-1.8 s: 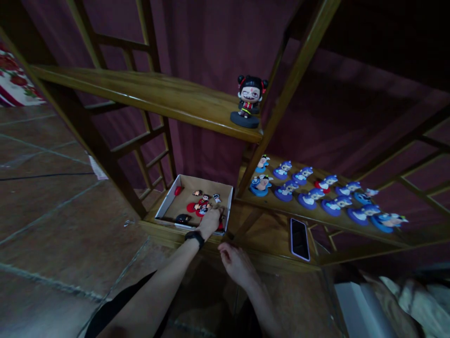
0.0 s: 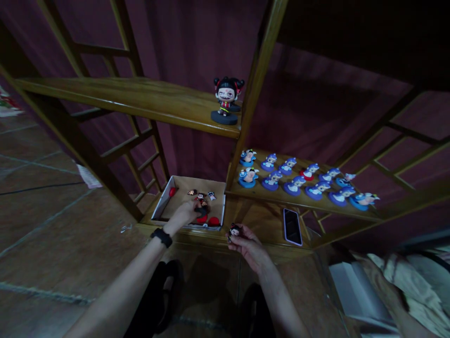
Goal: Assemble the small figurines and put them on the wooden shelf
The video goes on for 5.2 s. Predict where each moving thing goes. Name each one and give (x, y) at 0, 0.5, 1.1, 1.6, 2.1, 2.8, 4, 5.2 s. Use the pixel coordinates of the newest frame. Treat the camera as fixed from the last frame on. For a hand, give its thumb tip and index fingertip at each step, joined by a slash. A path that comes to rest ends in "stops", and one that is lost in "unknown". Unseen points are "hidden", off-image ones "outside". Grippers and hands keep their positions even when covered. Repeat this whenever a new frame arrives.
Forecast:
small black-haired figurine: (235, 232) (256, 235) (273, 247) (266, 241) (265, 240) (260, 239) (248, 234) (249, 238)
dark round figurine base: (201, 212) (231, 234) (252, 242) (254, 242) (254, 242) (250, 241) (247, 244) (248, 246)
left hand: (202, 216)/(202, 213) (234, 242)/(231, 232) (253, 248)/(254, 235) (254, 242)/(253, 229) (251, 240)/(249, 236) (248, 239)/(245, 236) (246, 240)/(243, 233) (246, 243)/(242, 234)
right hand: (234, 240)/(234, 228) (256, 239)/(256, 233) (271, 250)/(276, 242) (261, 245)/(269, 237) (259, 244)/(267, 236) (255, 243)/(263, 236) (255, 242)/(256, 237) (255, 245)/(255, 244)

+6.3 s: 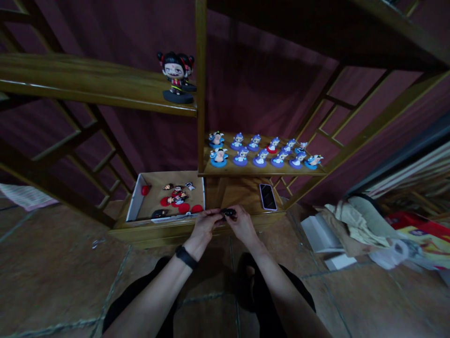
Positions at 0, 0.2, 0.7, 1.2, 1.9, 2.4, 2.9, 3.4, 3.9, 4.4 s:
small black-haired figurine: (230, 213) (230, 215) (222, 211) (225, 211) (228, 223) (231, 255) (229, 257) (231, 262) stops
dark round figurine base: hidden hidden (226, 217) (226, 219) (228, 234) (230, 266) (231, 270) (232, 274) (233, 276) hidden
left hand: (224, 215)/(221, 211) (223, 217)/(221, 213) (220, 217)/(218, 213) (223, 217)/(220, 214) (226, 231)/(225, 222) (229, 264)/(229, 253) (229, 267)/(230, 255) (229, 267)/(231, 256) (229, 268)/(229, 256) (232, 269)/(233, 259)
right hand: (229, 216)/(227, 211) (228, 218)/(226, 213) (232, 215)/(233, 209) (231, 215)/(229, 212) (238, 236)/(236, 225) (235, 267)/(234, 258) (232, 274)/(236, 265) (239, 275)/(238, 267) (239, 279)/(238, 270) (234, 277)/(239, 265)

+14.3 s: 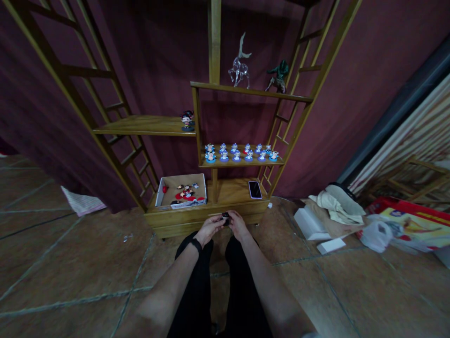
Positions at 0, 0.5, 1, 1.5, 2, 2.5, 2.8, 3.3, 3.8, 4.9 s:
small black-haired figurine: (226, 216) (225, 217) (226, 216) (222, 214) (224, 215) (223, 215) (224, 215) (226, 215) (227, 209) (241, 206)
left hand: (226, 222)/(225, 216) (224, 221)/(224, 216) (224, 220)/(223, 216) (221, 218)/(220, 215) (222, 219)/(221, 216) (222, 219)/(222, 216) (223, 219)/(222, 216) (225, 218)/(224, 215) (226, 216)/(226, 211) (241, 216)/(242, 211)
right hand: (229, 213)/(229, 213) (229, 214)/(229, 212) (231, 213)/(229, 211) (224, 219)/(225, 215) (223, 220)/(226, 216) (224, 221)/(226, 216) (224, 221)/(227, 216) (225, 221)/(227, 216) (228, 217)/(231, 213) (242, 213)/(245, 210)

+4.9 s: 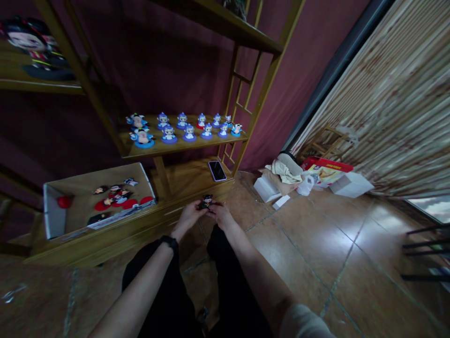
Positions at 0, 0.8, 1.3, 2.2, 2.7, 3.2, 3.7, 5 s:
right hand: (210, 208)/(212, 203) (209, 208)/(213, 204) (208, 209)/(213, 204) (211, 208)/(215, 202) (212, 208)/(215, 203) (213, 206)/(215, 202) (214, 200)/(213, 201) (214, 199)/(210, 201)

